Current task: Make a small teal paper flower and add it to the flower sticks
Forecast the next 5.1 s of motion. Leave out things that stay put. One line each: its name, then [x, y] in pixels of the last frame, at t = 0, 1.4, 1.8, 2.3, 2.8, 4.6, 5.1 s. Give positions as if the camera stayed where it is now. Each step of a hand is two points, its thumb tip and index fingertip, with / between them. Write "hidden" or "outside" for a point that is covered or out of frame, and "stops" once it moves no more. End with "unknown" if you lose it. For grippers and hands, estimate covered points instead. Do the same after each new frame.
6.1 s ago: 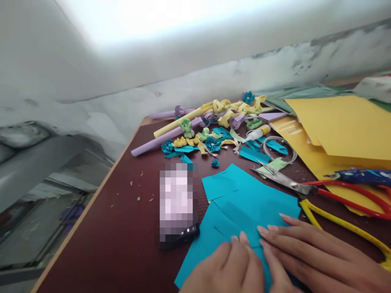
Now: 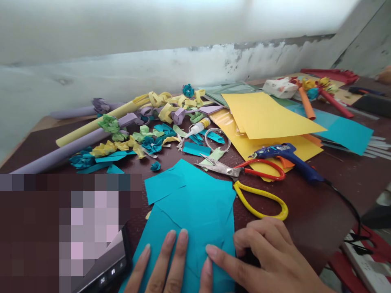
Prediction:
small folded teal paper piece: [200, 254] [231, 253] [206, 261] [203, 261] [203, 264] [195, 265] [196, 258]
right hand: [229, 279]/[210, 247] [259, 267]/[232, 250] [223, 284]/[212, 278] [207, 269]/[212, 269] [211, 270]/[215, 273] [211, 283]/[210, 278] [207, 267]/[211, 269]

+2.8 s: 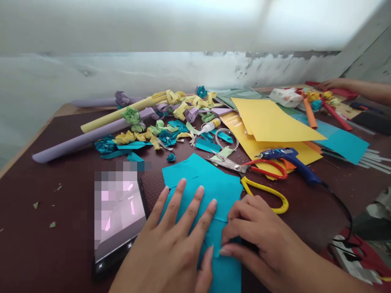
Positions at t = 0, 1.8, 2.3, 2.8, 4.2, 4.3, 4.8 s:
small folded teal paper piece: [214, 240] [209, 238] [208, 235] hidden [82, 155] [95, 156] [86, 146]
right hand: [221, 244]/[224, 248] [222, 252]/[221, 249] [218, 242]/[221, 244] [224, 199]/[213, 197] [79, 153]/[83, 148] [83, 148]/[70, 125] [70, 183]/[82, 156]

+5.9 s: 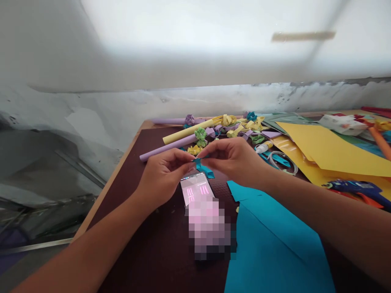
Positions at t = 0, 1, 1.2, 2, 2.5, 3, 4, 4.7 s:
small teal paper scrap: [206, 171] [206, 171] [206, 171] [201, 168] [199, 170] [209, 158] [208, 153] [202, 155]
left hand: [196, 163]/[193, 160] [188, 160]/[188, 155] [188, 163]/[189, 160] stops
right hand: [198, 165]/[193, 160] [209, 153]/[208, 153] [204, 161]/[204, 157] [204, 170]/[203, 165] [207, 169]/[206, 170] [210, 159]/[204, 157] [213, 152]/[205, 151] [209, 155]/[198, 150]

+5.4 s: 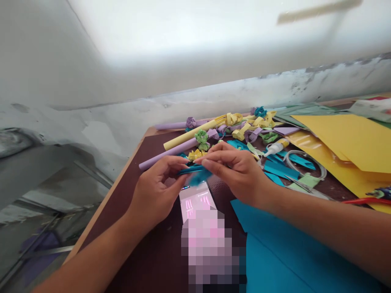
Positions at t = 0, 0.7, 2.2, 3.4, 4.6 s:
small folded teal paper piece: [191, 170] [196, 168] [194, 169] [182, 156] [197, 170]
small teal paper scrap: [200, 177] [229, 254] hidden hidden hidden
left hand: [191, 175]/[187, 164] [189, 173]/[191, 167] [194, 178]/[193, 165] [184, 161]/[179, 156] [195, 172]/[194, 168]
right hand: [204, 162]/[196, 165] [244, 249]/[238, 244] [203, 175]/[203, 173] [209, 171]/[207, 170] [202, 175]/[202, 169]

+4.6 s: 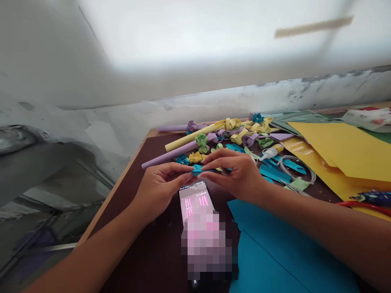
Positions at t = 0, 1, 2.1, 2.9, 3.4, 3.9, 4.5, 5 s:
small folded teal paper piece: [197, 171] [197, 166] [192, 170] hidden hidden hidden [267, 183] [264, 180]
right hand: [201, 175]/[201, 171] [203, 170]/[202, 161] [221, 130]/[208, 135] [295, 128]/[281, 129] [280, 141]/[266, 140] [265, 164]/[253, 159] [289, 180]/[263, 174] [276, 177]/[264, 168]

